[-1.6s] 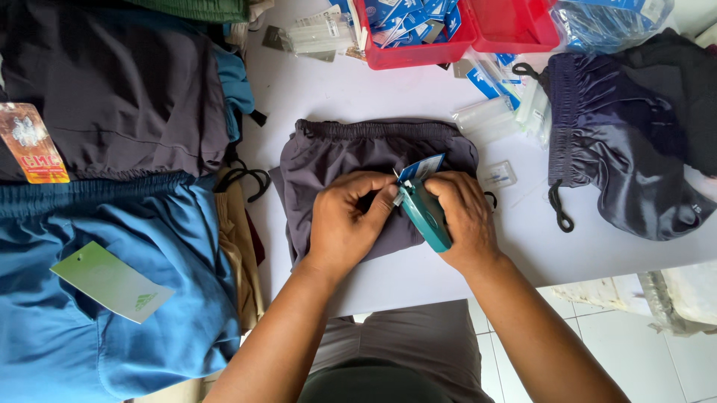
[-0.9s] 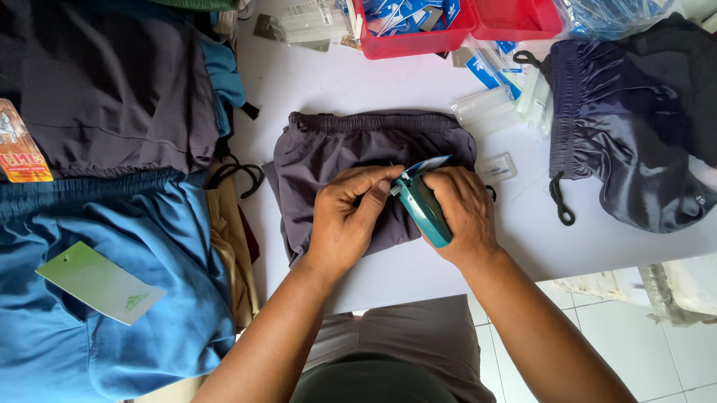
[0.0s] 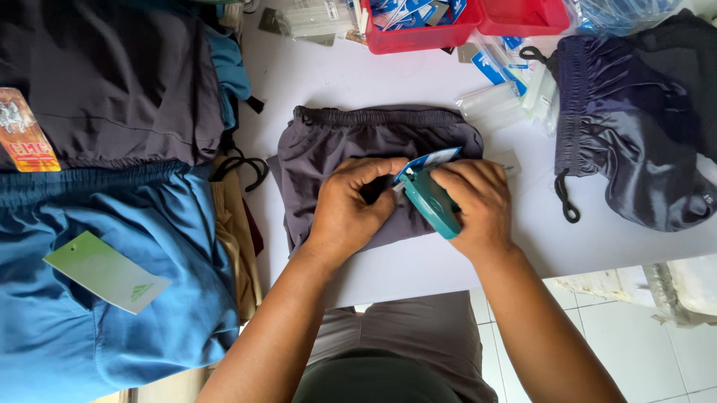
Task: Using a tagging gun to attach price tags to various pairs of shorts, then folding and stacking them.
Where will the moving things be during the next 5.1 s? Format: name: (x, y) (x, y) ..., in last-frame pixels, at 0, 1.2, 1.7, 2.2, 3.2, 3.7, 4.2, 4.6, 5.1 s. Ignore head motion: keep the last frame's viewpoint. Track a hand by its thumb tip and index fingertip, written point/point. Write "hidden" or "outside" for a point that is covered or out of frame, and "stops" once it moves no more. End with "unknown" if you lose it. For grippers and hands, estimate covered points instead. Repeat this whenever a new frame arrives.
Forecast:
dark gray shorts: (375, 166) (382, 182) (382, 182) (374, 186) (123, 291) outside (26, 302) outside (30, 295)
teal tagging gun: (430, 203) (516, 116) (517, 133) stops
blue price tag: (430, 160) (428, 172) (428, 172) (414, 181) (237, 249) (128, 284) stops
left hand: (393, 198)/(408, 165) (404, 210)/(389, 161) (361, 181)/(338, 146) (326, 166)/(295, 156) (12, 256)/outside outside (54, 270)/outside (21, 250)/outside (64, 247)/(18, 208)
right hand: (434, 192)/(431, 182) (520, 153)/(542, 107) (512, 144)/(531, 126) (434, 161)/(456, 164) (269, 224)/(268, 193) (54, 306)/(50, 230) (95, 344)/(44, 263) (12, 325)/(45, 228) (61, 316)/(60, 234)

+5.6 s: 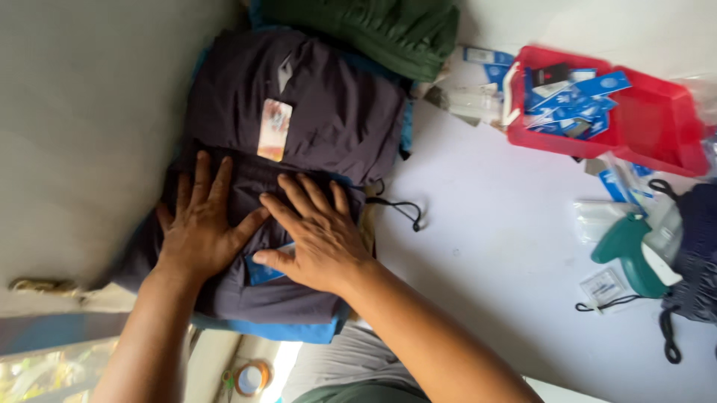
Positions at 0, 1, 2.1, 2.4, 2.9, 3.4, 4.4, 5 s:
dark gray shorts: (249, 237) (328, 226) stops
purple and gray satin shorts: (695, 255) (695, 255) outside (641, 269) (541, 234) (513, 220) (522, 197) (548, 217)
left hand: (271, 216)/(228, 166) (516, 295)/(524, 268) (580, 239)/(604, 256) (507, 187)/(558, 228) (485, 165)/(510, 180) (452, 154)/(445, 150) (465, 164)/(487, 148) (487, 192)/(513, 175)
right hand: (258, 265)/(265, 203) (513, 290)/(524, 261) outside (551, 253)/(564, 239) (586, 218)/(645, 183) (594, 182)/(601, 175) (577, 182)/(585, 168) (555, 182)/(550, 136)

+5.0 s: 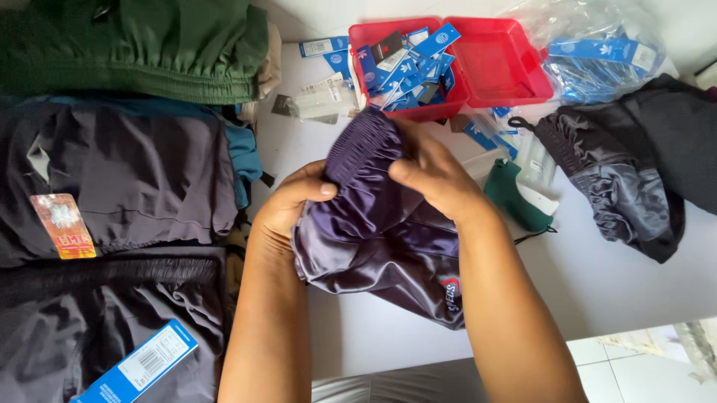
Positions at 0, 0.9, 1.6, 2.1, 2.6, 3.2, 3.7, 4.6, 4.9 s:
purple and gray satin shorts: (379, 218) (384, 174) (335, 218) (352, 231) (363, 173) (385, 160) (383, 110) (375, 235) (378, 244)
left hand: (335, 200)/(361, 170) (278, 150)/(289, 134) (294, 138)/(289, 119) (314, 121)/(321, 109) (307, 142)/(323, 137) (281, 121)/(337, 130) (273, 81)/(227, 60) (287, 276)/(261, 238) (306, 241)/(274, 225)
right hand: (386, 171)/(378, 119) (459, 142)/(437, 102) (335, 294)/(310, 268) (376, 210)/(350, 149) (415, 86)/(413, 90) (467, 129)/(457, 128) (508, 53)/(505, 38) (461, 251)/(471, 228) (458, 228)/(470, 217)

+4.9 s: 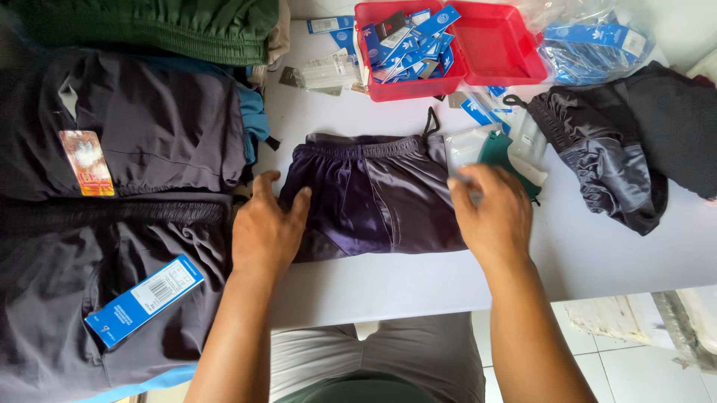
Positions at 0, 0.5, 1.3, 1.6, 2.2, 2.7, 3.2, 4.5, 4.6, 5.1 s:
purple and gray satin shorts: (375, 196) (379, 187) stops
left hand: (308, 196)/(278, 183) (305, 149)/(279, 121) (377, 198)/(377, 188) (404, 196)/(408, 194) (404, 190)/(405, 189) (398, 196)/(404, 192) (400, 194)/(403, 191) (402, 206)/(389, 179) (400, 204)/(389, 177) (402, 200)/(389, 178)
right hand: (451, 189)/(462, 180) (442, 142)/(452, 128) (415, 195)/(418, 178) (424, 191)/(425, 179) (419, 193)/(421, 183) (422, 189)/(423, 181) (415, 190)/(417, 184) (418, 193)/(421, 173) stops

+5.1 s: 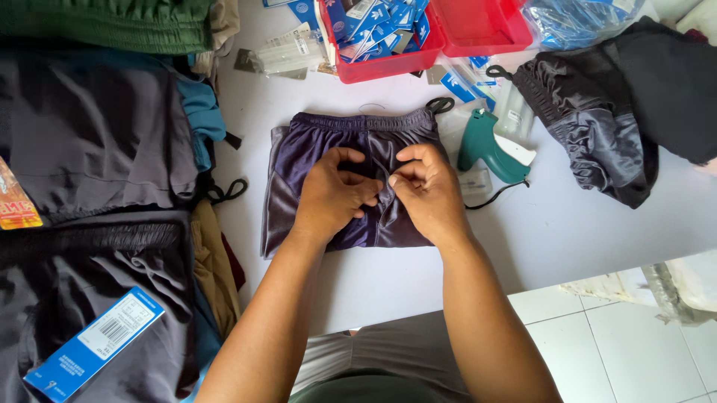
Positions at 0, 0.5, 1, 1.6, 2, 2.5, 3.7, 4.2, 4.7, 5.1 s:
blue price tag: (459, 87) (459, 87) (459, 87) (450, 83) (439, 103) (438, 101) (396, 189) (403, 166) (405, 158) (398, 165)
left hand: (382, 196)/(366, 171) (378, 195)/(367, 174) (372, 195)/(363, 174) (376, 191)/(365, 169) (382, 191)/(376, 168) (383, 194)/(377, 168) (383, 191)/(372, 163) (384, 193)/(371, 161) (377, 198)/(362, 158) (383, 197)/(357, 157)
right hand: (397, 187)/(399, 165) (409, 156)/(412, 147) (489, 156)/(490, 126) (461, 111)/(462, 106) (447, 119)/(455, 104) (453, 107)/(455, 97) (400, 181)/(402, 176) (416, 162)/(433, 155) (428, 162)/(443, 172) (419, 174)/(437, 179)

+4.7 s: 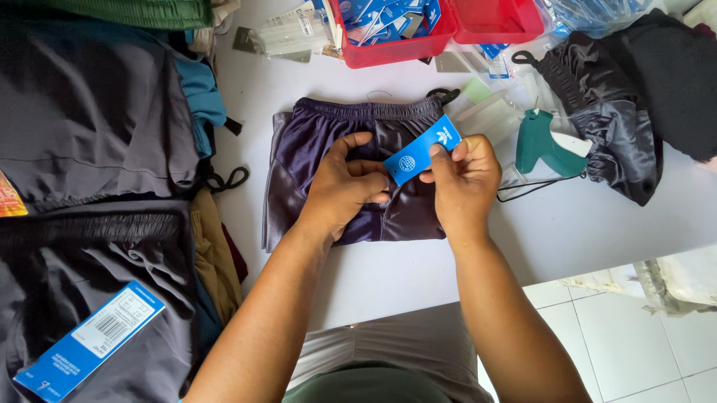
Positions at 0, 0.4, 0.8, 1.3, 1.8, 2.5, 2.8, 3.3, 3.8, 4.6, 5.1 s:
teal tagging gun: (547, 144) (547, 144) (538, 139) (531, 138) (446, 191) (435, 199) (434, 201) (429, 198) (431, 194) stops
blue price tag: (422, 150) (413, 156) (418, 164) (418, 163) (411, 161) (416, 160) (417, 160) (424, 159) stops
left hand: (387, 190)/(370, 148) (393, 189)/(365, 147) (395, 194)/(368, 143) (396, 194)/(370, 140) (393, 193)/(370, 141) (393, 193)/(367, 138) (393, 191)/(368, 135) (393, 193)/(356, 125) (392, 196)/(355, 131) (392, 203)/(362, 129) (389, 201)/(361, 129)
right hand: (439, 153)/(455, 165) (428, 166)/(448, 172) (538, 179)/(559, 137) (532, 167)/(551, 132) (434, 213)/(420, 206) (423, 220)/(412, 221) (421, 220)/(412, 222) (415, 218)/(411, 224) (414, 216)/(407, 221) (410, 214)/(403, 214) (420, 208)/(417, 223)

